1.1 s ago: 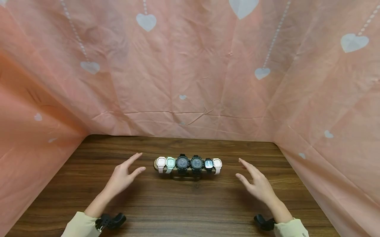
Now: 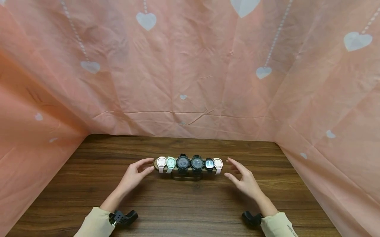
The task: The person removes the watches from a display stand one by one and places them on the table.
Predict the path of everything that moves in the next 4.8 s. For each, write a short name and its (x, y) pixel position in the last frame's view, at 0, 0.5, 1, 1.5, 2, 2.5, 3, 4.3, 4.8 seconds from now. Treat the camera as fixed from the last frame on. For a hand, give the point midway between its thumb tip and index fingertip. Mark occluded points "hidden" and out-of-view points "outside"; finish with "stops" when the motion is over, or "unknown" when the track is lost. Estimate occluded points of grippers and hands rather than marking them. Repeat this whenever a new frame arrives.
pale pink square watch: (218, 164) (218, 164) (218, 164) (218, 163) (218, 164) (218, 164) (218, 163) (222, 165) (225, 168)
right hand: (230, 167) (227, 166) (224, 165) (220, 165) (219, 164) (219, 165) (219, 165) (225, 167) (227, 170)

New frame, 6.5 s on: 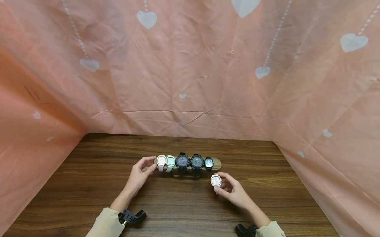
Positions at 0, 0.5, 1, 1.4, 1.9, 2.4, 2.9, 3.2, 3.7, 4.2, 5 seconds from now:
pale pink square watch: (216, 181) (210, 184) (206, 186) (203, 188) (200, 195) (201, 196) stops
right hand: (218, 183) (213, 185) (209, 187) (204, 189) (201, 195) (203, 197) (208, 190) (210, 188) (216, 182) (222, 176) (225, 167)

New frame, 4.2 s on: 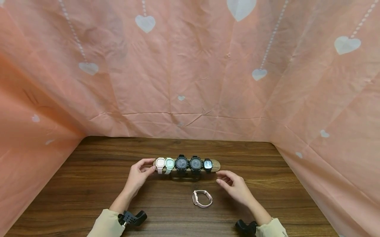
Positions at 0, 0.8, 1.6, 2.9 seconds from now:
right hand: (221, 177) (224, 168) (216, 166) (207, 165)

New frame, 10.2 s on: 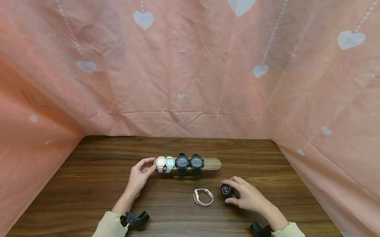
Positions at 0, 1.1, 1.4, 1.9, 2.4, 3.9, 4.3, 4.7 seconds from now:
right hand: (227, 192) (220, 197) (220, 197) (222, 190) (222, 181) (218, 168) (212, 165) (208, 165)

